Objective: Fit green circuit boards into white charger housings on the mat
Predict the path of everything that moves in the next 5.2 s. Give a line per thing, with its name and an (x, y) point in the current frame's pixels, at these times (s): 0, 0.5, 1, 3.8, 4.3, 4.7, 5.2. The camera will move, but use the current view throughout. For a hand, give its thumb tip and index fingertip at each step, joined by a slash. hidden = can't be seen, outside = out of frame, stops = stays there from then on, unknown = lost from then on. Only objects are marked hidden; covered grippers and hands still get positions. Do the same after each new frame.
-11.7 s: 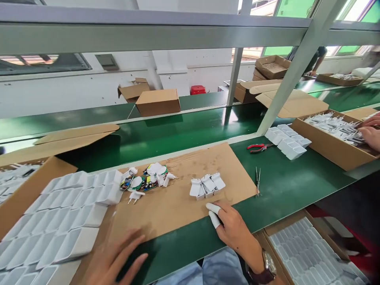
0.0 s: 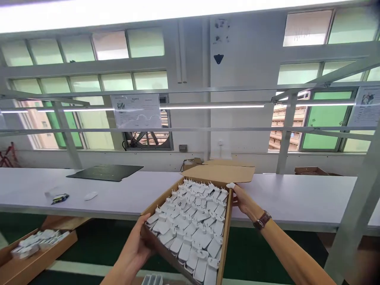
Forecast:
cardboard box of white chargers: (191, 223) (217, 193) (217, 194) (216, 178) stops
left hand: (152, 214)/(158, 217) (188, 202)/(191, 220) (186, 170)/(180, 171) (198, 163)/(197, 164) (204, 167)/(202, 172) unknown
right hand: (227, 186)/(227, 188) (233, 166)/(233, 170) (238, 159)/(238, 160) (235, 164)/(238, 167) (233, 163)/(236, 166) stops

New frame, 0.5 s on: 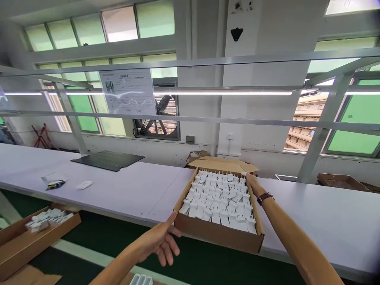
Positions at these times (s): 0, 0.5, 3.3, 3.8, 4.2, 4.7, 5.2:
cardboard box of white chargers: (218, 203) (220, 200) (220, 181) stops
left hand: (179, 213)/(182, 237) (184, 169)/(178, 168) (201, 161)/(199, 162) (207, 167)/(204, 171) unknown
right hand: (243, 169)/(242, 173) (250, 160)/(250, 162) (245, 166)/(249, 170) (243, 165)/(247, 168) stops

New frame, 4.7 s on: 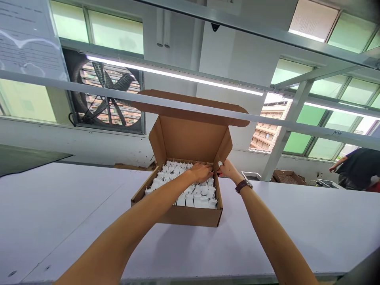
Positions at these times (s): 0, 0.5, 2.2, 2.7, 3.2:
left hand: (213, 174)/(210, 174) (210, 171)/(207, 174) (153, 144)/(151, 144) unknown
right hand: (215, 164)/(216, 166) (214, 166)/(216, 169) (216, 179)/(218, 183) (217, 169)/(221, 174) (214, 175)/(217, 178)

